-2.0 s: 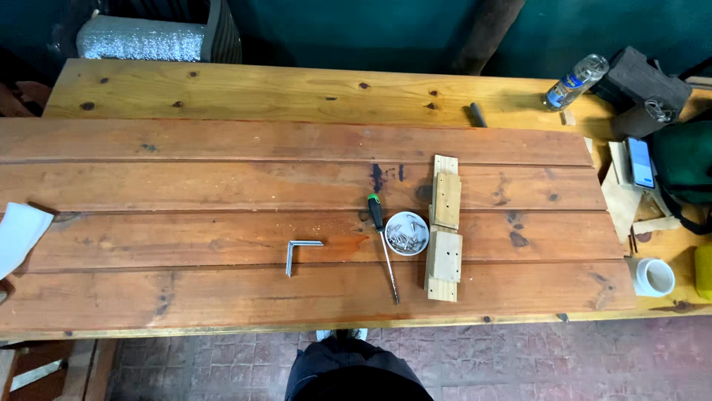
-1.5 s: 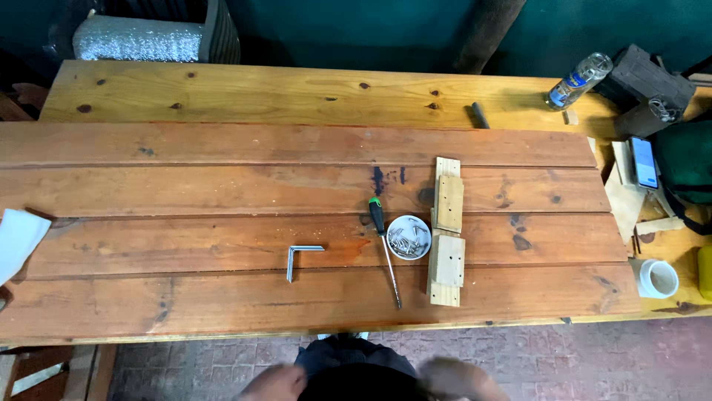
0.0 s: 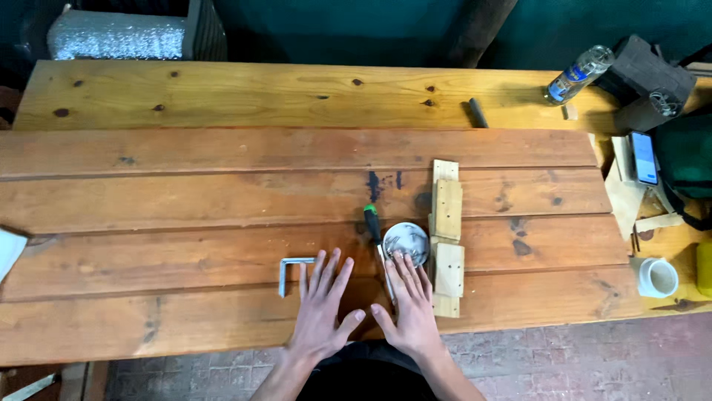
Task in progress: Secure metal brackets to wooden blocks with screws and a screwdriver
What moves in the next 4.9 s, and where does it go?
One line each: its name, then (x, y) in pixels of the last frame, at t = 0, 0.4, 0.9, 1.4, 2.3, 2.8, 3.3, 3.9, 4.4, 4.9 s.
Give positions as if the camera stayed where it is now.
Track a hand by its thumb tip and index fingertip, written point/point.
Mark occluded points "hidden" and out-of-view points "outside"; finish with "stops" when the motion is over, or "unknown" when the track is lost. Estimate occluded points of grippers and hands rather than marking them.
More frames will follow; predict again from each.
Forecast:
short yellowish wooden block: (449, 270) (453, 250) (444, 212) (376, 268) (344, 277) (343, 280) (351, 283) (364, 281) stops
metal L-bracket: hidden hidden hidden hidden (284, 264) (322, 280) (346, 270) (353, 262) stops
left hand: (365, 310)/(351, 258) (427, 257)/(428, 234) (436, 236)/(433, 224) (364, 283)/(363, 273) (282, 295)/(274, 300) (308, 276)/(302, 275) (343, 292)/(335, 278) (356, 291)/(355, 277) (355, 295)/(353, 274) (359, 292)/(355, 270)
right hand: (374, 303)/(387, 259) (442, 249)/(450, 228) (450, 246)/(453, 236) (388, 298)/(389, 277) (338, 288)/(338, 278) (328, 277)/(324, 257) (345, 255)/(345, 251) (351, 251)/(353, 244) (400, 250)/(399, 249) (401, 258)/(392, 256)

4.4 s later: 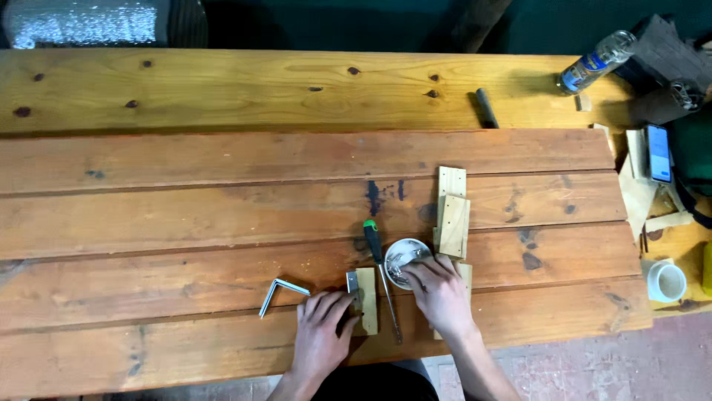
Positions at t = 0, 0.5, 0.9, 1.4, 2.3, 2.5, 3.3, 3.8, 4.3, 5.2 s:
screwdriver with black and green handle: (379, 264) (379, 264) (379, 264) (379, 264) (379, 264) (379, 264) (379, 264) (379, 264) (381, 264) (410, 306)
small metal screw: hidden hidden (382, 286) (362, 296) hidden hidden (367, 298) stops
left hand: (356, 319)/(354, 297) (360, 315)/(356, 292) (357, 309)/(357, 291) (355, 305)/(362, 290) (366, 303)/(365, 294) (362, 301)/(363, 294) (356, 302)/(360, 297) (360, 301)/(359, 295) (365, 299)/(363, 291) (367, 301)/(363, 292)
right hand: (404, 273)/(404, 272) (405, 276)/(395, 273) (386, 288)/(382, 281) (365, 295)/(365, 297) (378, 302)/(382, 304) (383, 298)/(385, 292) (376, 301)/(372, 301) (368, 296)/(369, 299) (387, 302)/(393, 293) (379, 306)/(380, 299)

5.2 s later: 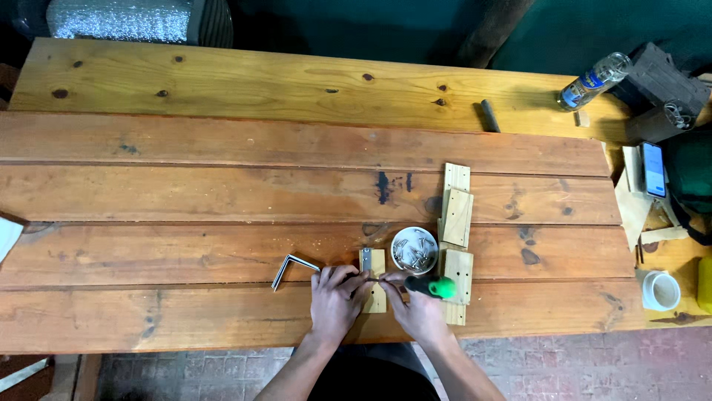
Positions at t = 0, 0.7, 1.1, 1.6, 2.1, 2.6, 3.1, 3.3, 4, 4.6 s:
screwdriver with black and green handle: (414, 284) (398, 295) (392, 302) (391, 284) (394, 281) (400, 280) (400, 281) (405, 267) (382, 253) (378, 248)
right hand: (384, 286)/(384, 280) (370, 292)/(372, 285) (373, 297)/(372, 286) (370, 284)/(368, 277) (375, 284)/(370, 278) (373, 283)/(375, 281) (374, 283)/(376, 280) (378, 282)/(378, 277) (383, 290)/(392, 287) (403, 261)/(401, 261)

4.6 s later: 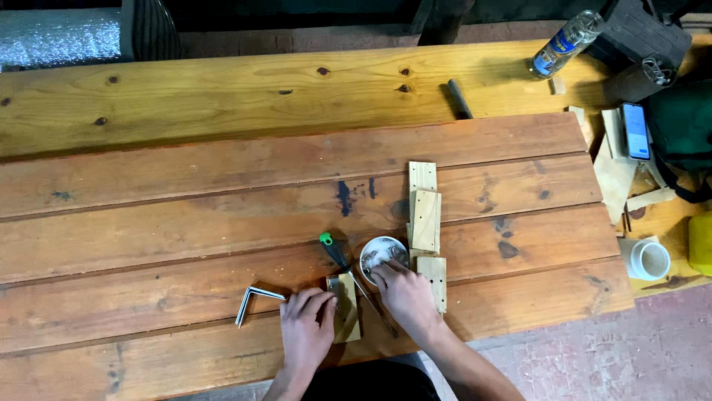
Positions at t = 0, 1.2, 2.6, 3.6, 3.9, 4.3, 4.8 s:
screwdriver with black and green handle: (348, 271) (348, 271) (383, 286) (366, 289) (368, 290) (366, 294) (365, 295)
metal L-bracket: (333, 286) (337, 303) (329, 288) hidden hidden hidden hidden
left hand: (333, 300)/(333, 295) (332, 292)/(330, 284) (333, 293)/(329, 287) (335, 292)/(334, 281) stops
right hand: (374, 273)/(373, 273) (337, 283)/(337, 281) (354, 292)/(348, 288) (339, 295)/(342, 289) (341, 294)/(344, 288) (344, 295)/(344, 290) (338, 295)/(347, 293)

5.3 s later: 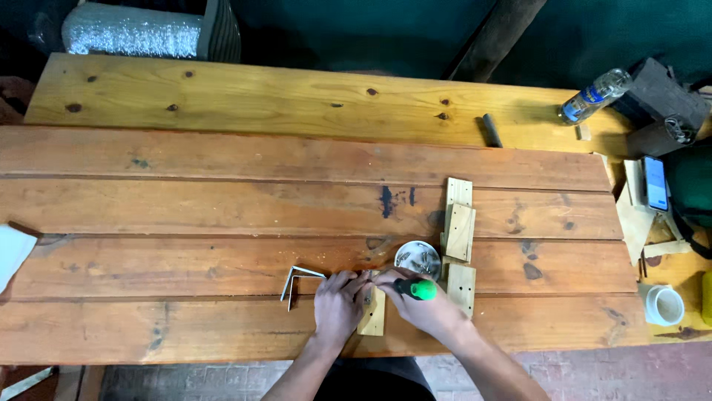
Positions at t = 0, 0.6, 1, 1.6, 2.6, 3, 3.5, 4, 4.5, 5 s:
screwdriver with black and green handle: (402, 286) (406, 291) (413, 261) (391, 265) (390, 256) stops
short yellowish wooden block: (373, 304) (373, 305) (373, 304) (373, 300) (353, 276) (359, 251) (361, 258) stops
short pale wooden block: (461, 291) (461, 291) (461, 291) (461, 291) (461, 291) (461, 286) (457, 305) (352, 322) (357, 318) (360, 321)
metal L-bracket: hidden hidden (364, 277) (365, 274) (383, 283) (378, 278) (371, 271) stops
left hand: (368, 284)/(368, 273) (369, 282)/(368, 274) (367, 285)/(367, 277) (367, 280)/(363, 280) (353, 295)/(379, 276) (355, 285)/(377, 283) (334, 295)/(350, 281) (344, 312)/(341, 300) (351, 299)/(338, 282) (356, 280)/(354, 257)
right hand: (378, 287)/(374, 282) (377, 288)/(381, 289) (389, 285)/(386, 283) (393, 306)/(400, 300) (389, 315)/(396, 302) (437, 301)/(450, 294) (435, 309)/(451, 294) (364, 339)/(371, 326) (381, 271)/(380, 264) (378, 274)/(374, 262)

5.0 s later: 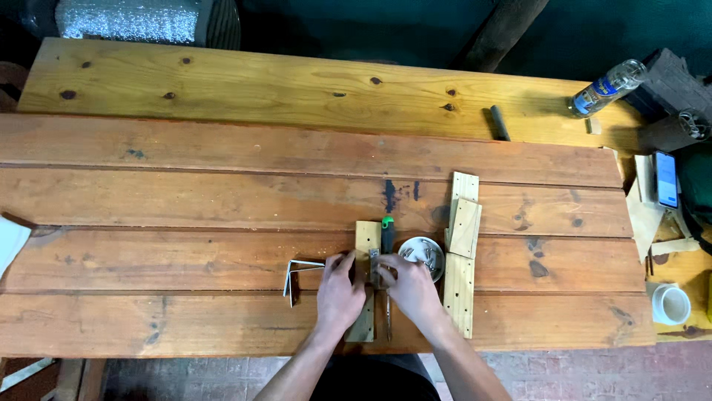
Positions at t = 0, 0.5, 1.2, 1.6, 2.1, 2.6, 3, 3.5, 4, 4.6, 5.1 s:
short yellowish wooden block: (367, 251) (377, 249) (382, 278) (374, 267) stops
short pale wooden block: (362, 317) (362, 317) (358, 291) (363, 282) stops
metal L-bracket: (375, 267) (377, 270) (373, 295) (373, 287) (374, 286) (374, 282) (371, 285) (370, 288) (371, 284) (374, 279) (373, 278)
left hand: (359, 275)/(357, 252) (359, 270)/(357, 254) (361, 323)/(362, 308) (367, 307)/(367, 298) (368, 306)/(371, 296) (371, 307)/(375, 294) (366, 299)/(370, 297) (368, 297)/(372, 291) (372, 298)/(373, 292) stops
right hand: (381, 270)/(377, 257) (381, 269)/(387, 255) (382, 283)/(390, 278) (379, 271)/(383, 264) (383, 270)/(383, 262) (381, 270)/(380, 259) (414, 275)/(414, 269) (406, 266)/(404, 266) (386, 293)/(387, 299) (380, 296)/(384, 301) (379, 293)/(387, 303)

